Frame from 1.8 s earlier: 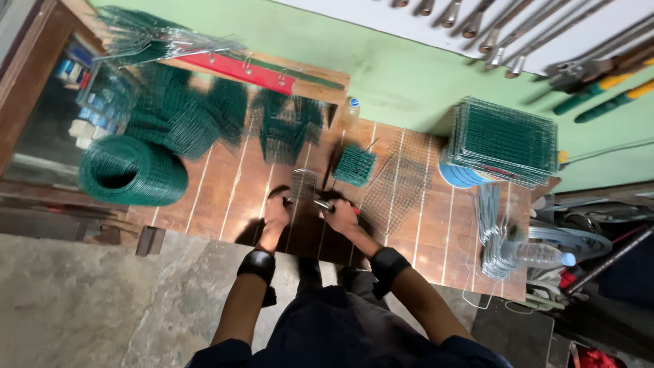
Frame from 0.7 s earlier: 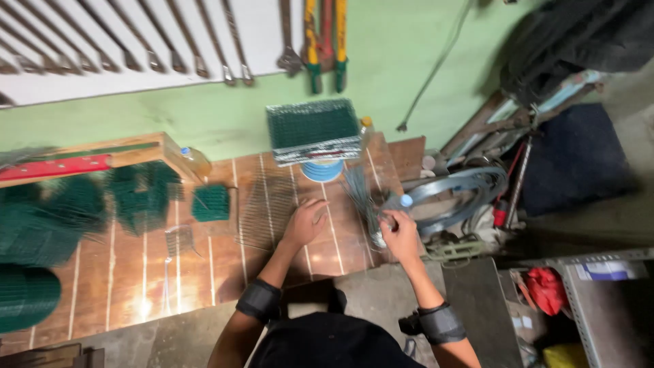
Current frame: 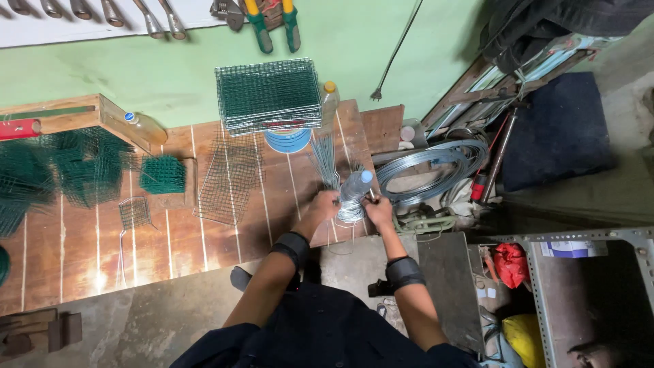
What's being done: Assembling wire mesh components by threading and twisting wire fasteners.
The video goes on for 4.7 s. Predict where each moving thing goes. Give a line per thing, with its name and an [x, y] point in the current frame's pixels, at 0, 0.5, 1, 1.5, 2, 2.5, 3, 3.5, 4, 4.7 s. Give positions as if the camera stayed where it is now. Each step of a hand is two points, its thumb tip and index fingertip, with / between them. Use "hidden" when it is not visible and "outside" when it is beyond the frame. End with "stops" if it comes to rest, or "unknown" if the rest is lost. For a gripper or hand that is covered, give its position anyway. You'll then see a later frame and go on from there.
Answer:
red and black handled pliers: [372, 199] [370, 206] [359, 214] [358, 223] [337, 218] [234, 165] [121, 134] [115, 130] [145, 119] [169, 111]
bent silver wire frame: [342, 239] [336, 236] [335, 217] [333, 219] [305, 209] [221, 175] [130, 160] [120, 148] [92, 155] [99, 152]
left hand: [340, 204]/[340, 195] [331, 207]/[327, 200] [329, 216]/[328, 208] [326, 213]/[324, 204] [294, 199]/[298, 196] [170, 170]/[170, 162] [33, 159]/[19, 127] [21, 140]/[28, 124] [2, 139]/[9, 132] [12, 145]/[22, 138]
right hand: [362, 199]/[367, 199] [359, 203]/[362, 207] [348, 218]/[353, 218] [346, 212]/[346, 212] [322, 205]/[326, 207] [219, 167]/[222, 170] [103, 135]/[108, 136] [95, 134]/[102, 134] [134, 129]/[140, 110] [155, 114]/[161, 117]

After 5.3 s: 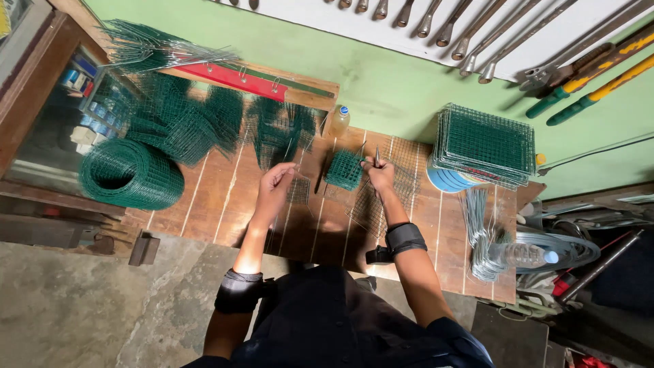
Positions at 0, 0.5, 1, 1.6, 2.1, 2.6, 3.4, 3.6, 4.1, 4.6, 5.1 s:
red and black handled pliers: [377, 162] [370, 164] [368, 169] [375, 168] [383, 161] [374, 184] [373, 198] [373, 201] [374, 203] [379, 194] [379, 200]
bent silver wire frame: [299, 174] [301, 173] [298, 176] [298, 177] [303, 176] [300, 157] [322, 178] [326, 181] [336, 186] [333, 179] [330, 186]
small green mesh square: [344, 169] [344, 169] [344, 169] [345, 171] [353, 170] [343, 176] [339, 188] [339, 191] [342, 198] [346, 188] [345, 198]
left hand: [292, 172]/[297, 166] [294, 171]/[300, 166] [291, 174]/[297, 167] [291, 174]/[299, 173] [295, 175]/[304, 175] [301, 161]/[302, 153] [311, 164]/[310, 152] [321, 170]/[318, 155] [340, 202]/[331, 163] [333, 187]/[333, 162] [329, 189]/[335, 179]
right hand: [363, 163]/[366, 160] [355, 170]/[366, 170] [348, 185]/[363, 153] [353, 179]/[371, 147] [370, 160]/[383, 140] [357, 184]/[363, 186] [354, 201]/[362, 199] [353, 203]/[359, 203] [362, 208]/[355, 199] [362, 195]/[369, 173] [359, 205]/[372, 172]

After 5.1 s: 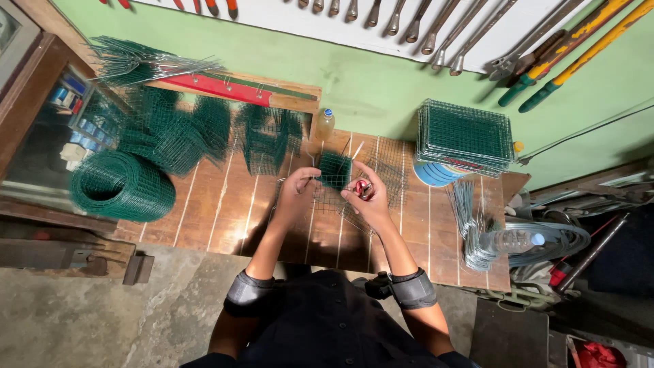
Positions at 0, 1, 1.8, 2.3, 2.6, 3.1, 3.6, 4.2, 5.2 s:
red and black handled pliers: [362, 188] [366, 190] [375, 179] [389, 190] [396, 192] [400, 187] stops
bent silver wire frame: [315, 179] [305, 169] [325, 162] [354, 162] [366, 167] [366, 163] [370, 154] [376, 153] [367, 152]
small green mesh square: [331, 191] [329, 187] [340, 184] [355, 193] [365, 195] [364, 189] [366, 179] [367, 176] [360, 176]
left hand: [314, 183]/[319, 173] [305, 176]/[310, 160] [321, 181]/[323, 159] [344, 177]/[350, 160] [371, 205]/[366, 164] [373, 196]/[363, 161] [355, 176]/[352, 153] [378, 193]/[351, 150] [374, 184]/[356, 151]
right hand: [343, 195]/[353, 162] [348, 195]/[348, 179] [362, 184]/[363, 174] [373, 194]/[372, 189] [381, 195]/[382, 193] [386, 187]/[386, 185] [389, 179]/[390, 179] [386, 179]/[388, 182] [394, 178]/[388, 176]

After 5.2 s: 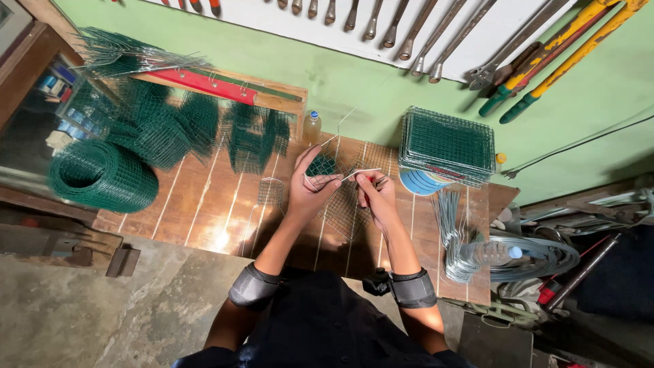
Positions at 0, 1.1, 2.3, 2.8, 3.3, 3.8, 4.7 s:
red and black handled pliers: [368, 185] [371, 186] [373, 187] [372, 186] [375, 188] [374, 189] [391, 188]
right hand: [360, 176]/[355, 174] [362, 176]/[358, 179] [360, 178]/[358, 179] [361, 177]/[358, 180] [364, 179]/[360, 182] [365, 184]/[366, 182] [366, 186]/[370, 180]

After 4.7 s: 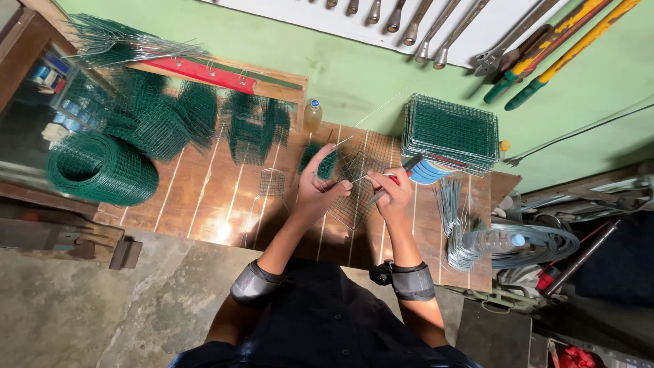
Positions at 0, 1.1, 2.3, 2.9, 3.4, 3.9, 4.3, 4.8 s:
red and black handled pliers: [393, 180] [384, 184] [370, 176] [364, 177] [365, 178] [360, 177] [360, 181] [360, 183]
bent silver wire frame: [345, 145] [353, 148] [335, 135] [328, 136] [331, 136] [325, 135] stops
small green mesh square: [335, 170] [343, 173] [325, 165] [319, 166] [321, 166] [316, 166] stops
left hand: [346, 184]/[330, 145] [350, 184]/[339, 151] [335, 176]/[325, 145] [330, 178]/[313, 138] [333, 176]/[320, 142] [324, 175]/[312, 141] stops
right hand: [368, 178]/[372, 172] [371, 178]/[383, 163] [358, 172]/[375, 168] [351, 172]/[368, 169] [354, 171]/[369, 171] [348, 171]/[364, 165] [346, 171]/[360, 168] [348, 172]/[360, 177]

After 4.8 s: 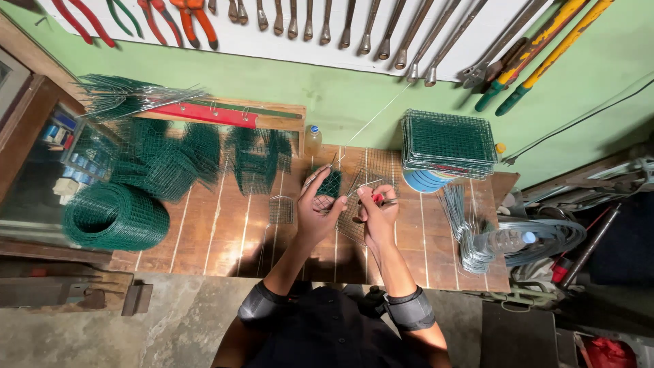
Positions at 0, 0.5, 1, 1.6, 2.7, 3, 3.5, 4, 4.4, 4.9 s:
red and black handled pliers: [375, 200] [372, 199] [368, 212] [359, 199] [354, 196] [354, 197] [355, 199] [361, 197] [370, 191] [354, 195]
bent silver wire frame: [336, 162] [336, 162] [327, 160] [326, 159] [324, 161] [324, 163] [323, 160] [330, 162] [339, 167] [333, 159]
left hand: [341, 198]/[328, 170] [342, 200]/[325, 170] [336, 195]/[316, 166] [336, 196]/[315, 164] [335, 200]/[316, 170] [333, 199]/[314, 174] [332, 201]/[312, 169] [333, 201]/[319, 168] [336, 205]/[330, 173] [331, 199]/[312, 177]
right hand: [362, 191]/[375, 194] [362, 193]/[378, 196] [372, 191]/[369, 187] [360, 190]/[361, 203] [355, 194]/[353, 197] [355, 192]/[352, 194] [353, 194]/[354, 194] [356, 197]/[357, 191] [355, 202]/[361, 194] [356, 193]/[352, 196]

